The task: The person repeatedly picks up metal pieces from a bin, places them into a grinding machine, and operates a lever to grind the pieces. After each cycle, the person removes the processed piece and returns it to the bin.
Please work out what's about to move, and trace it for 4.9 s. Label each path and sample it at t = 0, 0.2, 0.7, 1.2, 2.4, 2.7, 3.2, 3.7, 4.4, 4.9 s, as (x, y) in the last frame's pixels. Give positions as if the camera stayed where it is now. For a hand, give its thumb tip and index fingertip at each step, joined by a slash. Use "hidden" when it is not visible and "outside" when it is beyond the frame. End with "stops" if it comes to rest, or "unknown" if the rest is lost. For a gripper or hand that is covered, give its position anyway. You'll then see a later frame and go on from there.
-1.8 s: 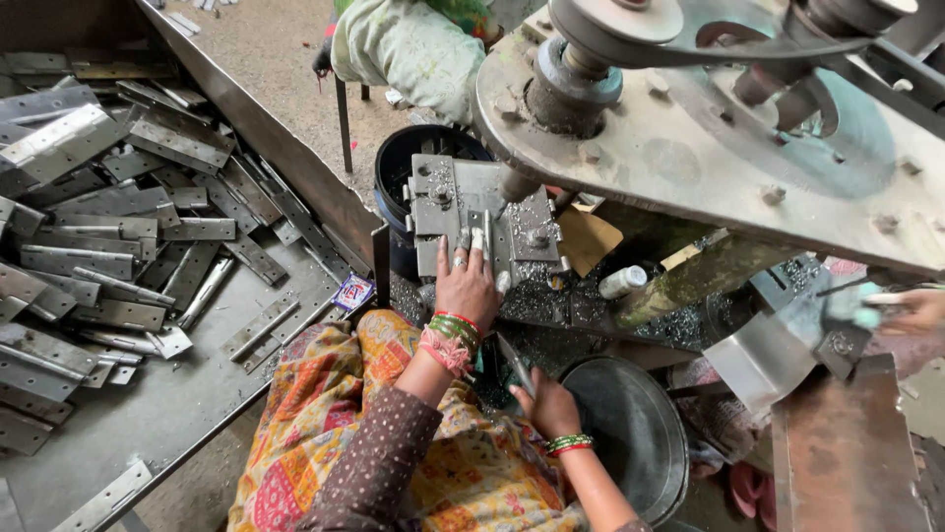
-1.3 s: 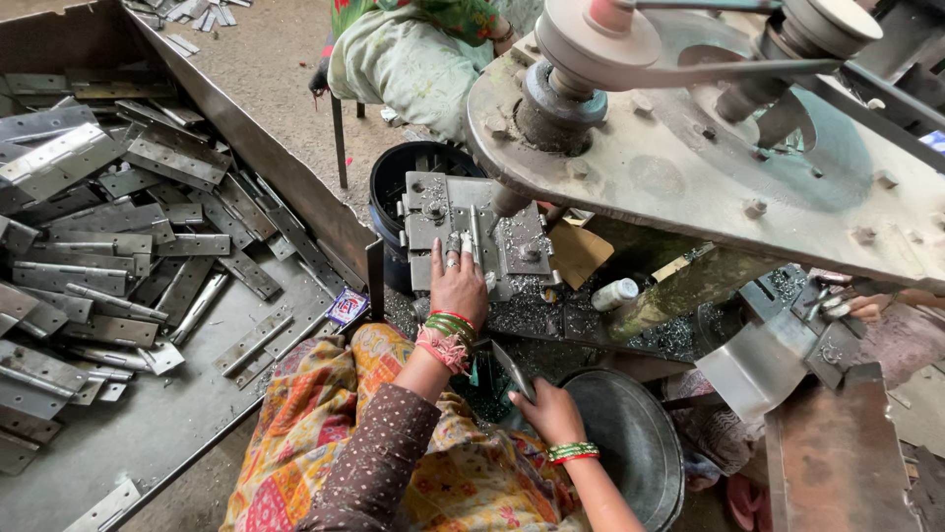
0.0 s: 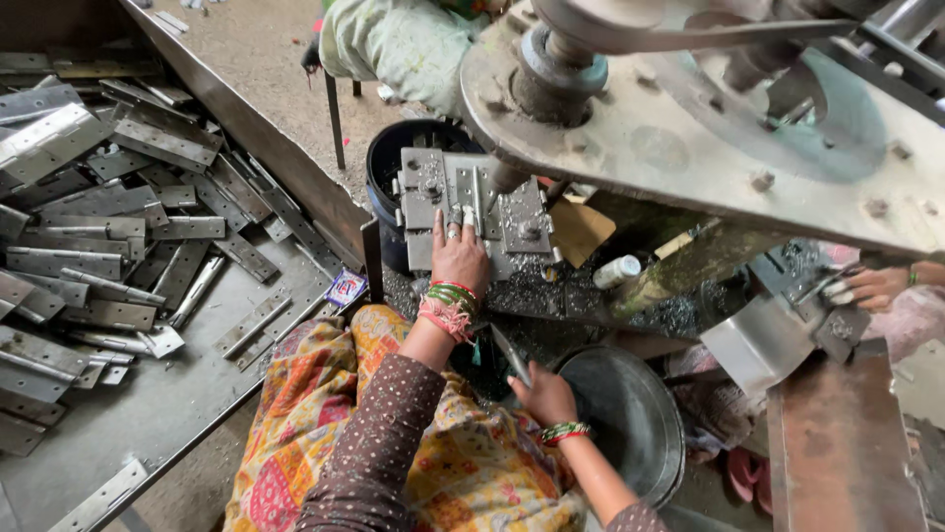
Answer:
metal machine lever: (508, 353) (512, 351) (508, 352) (510, 361) (522, 326) (519, 326) (523, 336) (525, 340) (520, 340) (513, 351)
steel hinge: (475, 202) (474, 206) (468, 181) (474, 189) (473, 183) (473, 183) (473, 183) (473, 183) (473, 183) hidden
steel hinge: hidden hidden hidden hidden (3, 384) (195, 349) (475, 267) (482, 246) (478, 224) (475, 227)
left hand: (476, 250)/(468, 239) (474, 257)/(467, 247) (473, 238)/(466, 232) (475, 242)/(467, 237) (44, 401)/outside (191, 379)/(153, 356) (468, 309)/(446, 266) (485, 288)/(477, 266) (482, 265)/(470, 247) (475, 267)/(469, 254)
right hand: (510, 384)/(529, 389) (512, 377)/(538, 374) (511, 377)/(528, 381) (509, 383)/(528, 384) (550, 317)/(560, 312) (545, 334)/(553, 328) (532, 342)/(540, 337) (524, 355)/(539, 342) (523, 373)/(545, 371) (515, 377)/(538, 373)

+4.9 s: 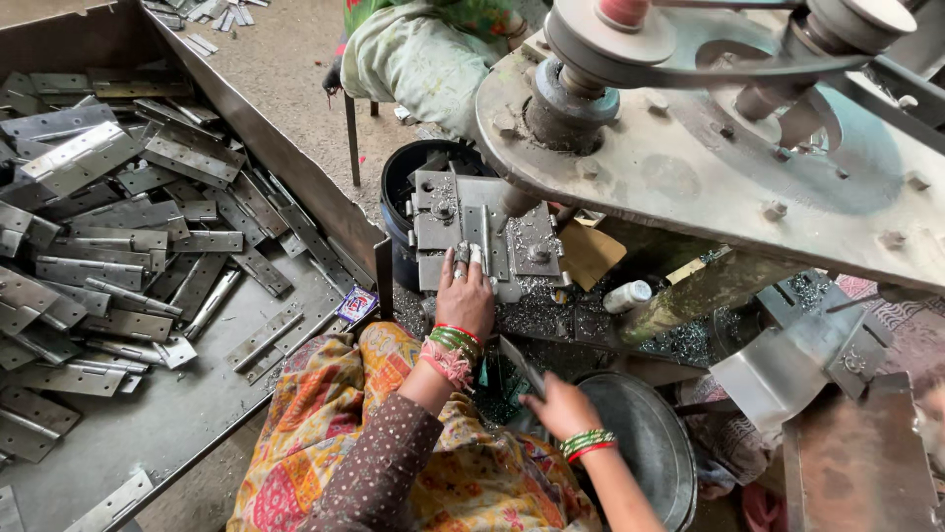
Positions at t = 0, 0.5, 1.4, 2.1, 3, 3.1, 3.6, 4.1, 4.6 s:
steel hinge: (484, 241) (483, 216) (490, 253) (457, 254) (491, 259) (491, 258) (486, 254) (482, 236) (483, 221)
left hand: (483, 281)/(478, 268) (481, 272)/(477, 266) (497, 307)/(493, 298) (488, 273)/(485, 265) (501, 305)/(487, 278) (497, 304)/(485, 276) (483, 289)/(480, 273) (479, 280)/(475, 262) (483, 268)/(478, 251)
right hand: (522, 392)/(545, 388) (517, 397)/(538, 401) (542, 353)/(555, 346) (552, 349)/(563, 346) (548, 357)/(558, 356) (543, 364)/(555, 360) (521, 390)/(545, 388) (514, 400)/(535, 402) (515, 404)/(533, 407)

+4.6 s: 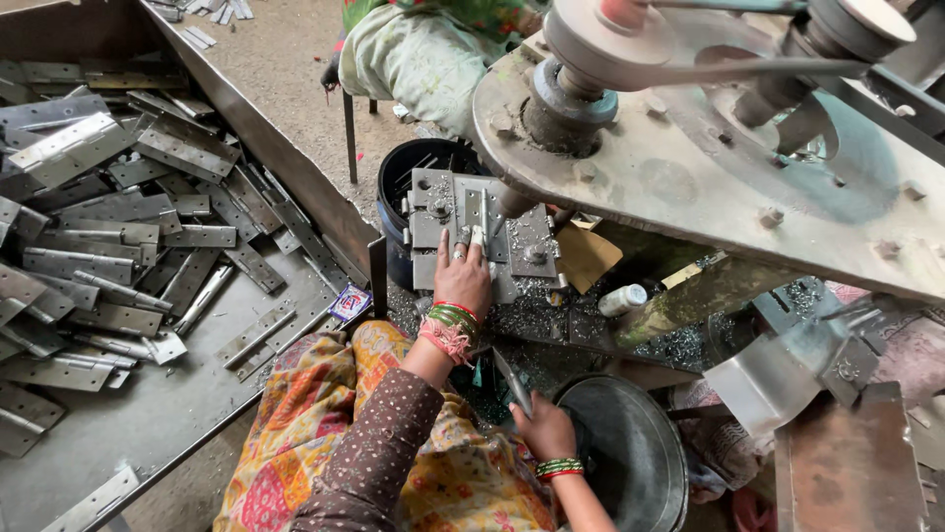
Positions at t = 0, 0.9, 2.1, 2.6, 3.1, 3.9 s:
metal machine lever: (511, 380) (535, 352) (535, 331) (531, 342) (524, 340) (535, 347)
steel hinge: (481, 222) (491, 199) stops
brownish steel hinge: hidden hidden (118, 350) (181, 340) (459, 255) (502, 269)
left hand: (481, 268)/(476, 252) (445, 289)/(449, 266) (150, 379)/(119, 376) (195, 351)/(153, 342) (428, 282)/(438, 252) (516, 309)/(491, 276)
right hand: (511, 404)/(529, 409) (547, 366)/(557, 365) (559, 333)/(570, 331) (557, 353)/(567, 352) (540, 356)/(552, 357) (540, 362)/(553, 360)

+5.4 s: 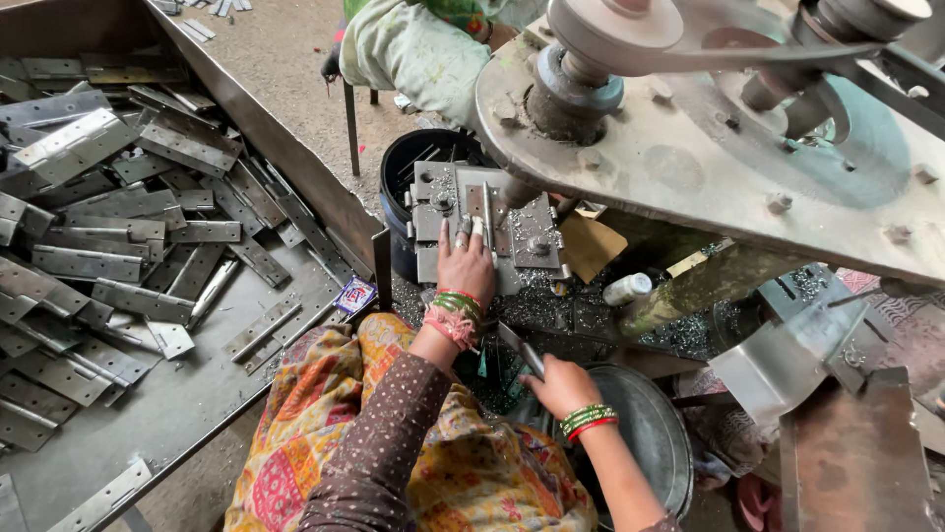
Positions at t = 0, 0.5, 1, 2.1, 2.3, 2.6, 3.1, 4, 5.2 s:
metal machine lever: (524, 352) (521, 354) (516, 363) (534, 352) (535, 355) (531, 360) (514, 367) (517, 370) (531, 329)
brownish steel hinge: (486, 217) (480, 206) (479, 200) (471, 243) (469, 250) (492, 255) (486, 255) (486, 215) (494, 191)
left hand: (483, 260)/(478, 248) (473, 252)/(472, 248) (474, 247)/(471, 247) (455, 263)/(448, 239) (458, 281)/(449, 250) (496, 292)/(487, 268) (484, 294)/(479, 276) (485, 262)/(480, 253) (271, 339)/(246, 316)
right hand: (524, 384)/(548, 383) (519, 385)/(546, 386) (521, 384)/(538, 388) (555, 351)/(565, 345) (555, 349)/(564, 346) (549, 357)/(558, 356) (516, 392)/(539, 391) (518, 392)/(538, 391) (521, 351)/(538, 347)

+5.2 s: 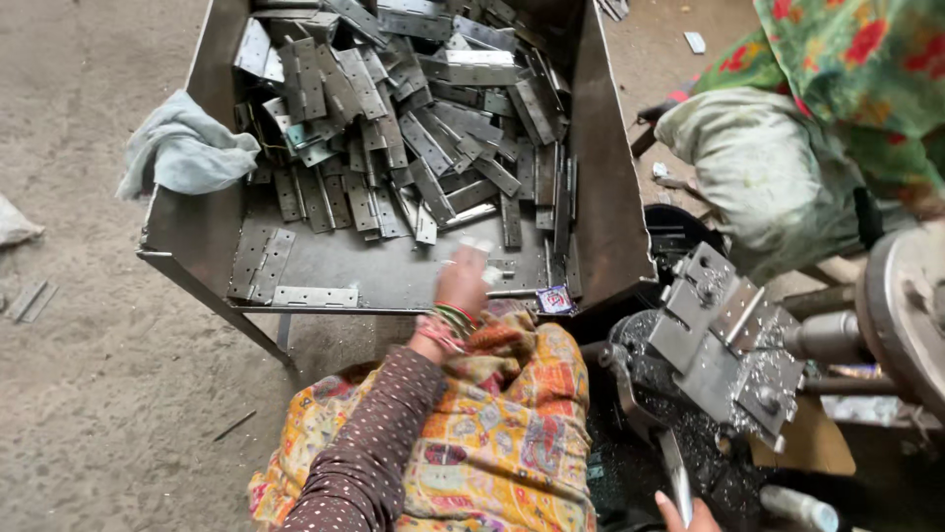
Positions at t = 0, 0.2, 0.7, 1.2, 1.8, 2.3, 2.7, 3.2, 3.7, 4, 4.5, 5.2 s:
metal machine lever: (669, 458) (665, 460) (665, 464) (666, 473) (670, 483) (667, 484) (650, 482) (657, 478) (649, 482) (636, 484) (646, 478) (693, 501)
steel hinge: (363, 207) (363, 207) (364, 219) (571, 268) (719, 373) (717, 405) (731, 376) (731, 365) (734, 364) (748, 346) (751, 325) (737, 425)
left hand: (482, 280)/(483, 251) (400, 234)/(378, 212) (369, 252)/(353, 231) (520, 292)/(536, 257) (656, 395)/(679, 357) (692, 441)/(683, 413) (697, 405)/(702, 381) (696, 394)/(699, 374) (699, 392)/(703, 377) (711, 376)/(709, 360) (708, 362)/(703, 350) (704, 451)/(710, 433)
right hand: (644, 467)/(659, 478) (644, 449)/(659, 460) (634, 443)/(647, 455) (651, 502)/(672, 523) (652, 505)/(674, 525) (647, 500)/(673, 525) (631, 503)/(645, 520) (640, 505)/(658, 525) (636, 505)/(655, 526) (622, 504)/(636, 519) (627, 504)/(643, 523) (718, 510)/(745, 518)

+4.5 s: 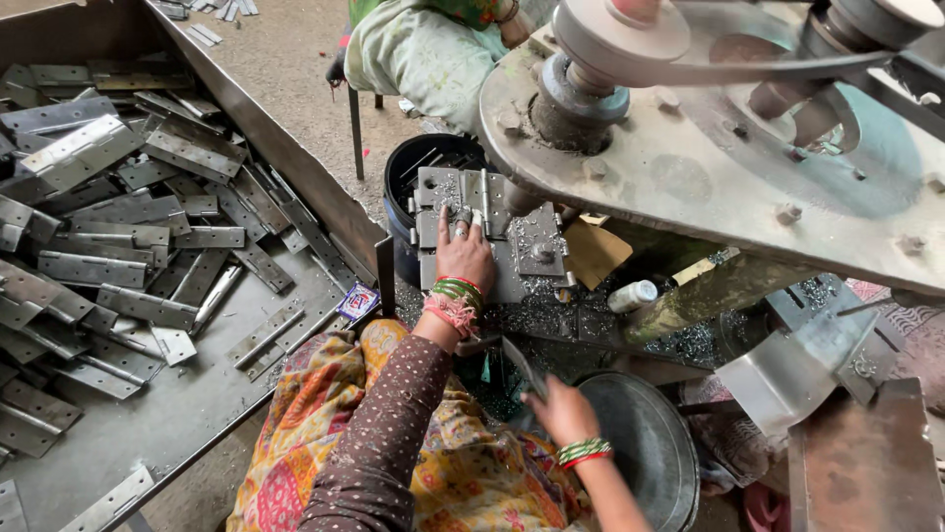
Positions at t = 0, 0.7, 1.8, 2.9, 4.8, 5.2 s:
metal machine lever: (523, 366) (546, 360) (535, 359) (520, 379) (541, 340) (528, 345)
steel hinge: (483, 202) (512, 288) (486, 267) (487, 240) (499, 202) (499, 202)
shiny steel hinge: (174, 344) (174, 344) (174, 344) (174, 344) (174, 344) (195, 347)
left hand: (483, 253)/(476, 245) (515, 325)/(511, 308) (493, 307)/(472, 267) (488, 277)/(480, 264) (199, 335)/(186, 332) (206, 375)/(186, 367)
right hand: (523, 399)/(545, 399) (561, 352)/(582, 339) (555, 362)/(578, 345) (520, 404)/(541, 398) (544, 372)/(558, 370) (532, 374)/(550, 370)

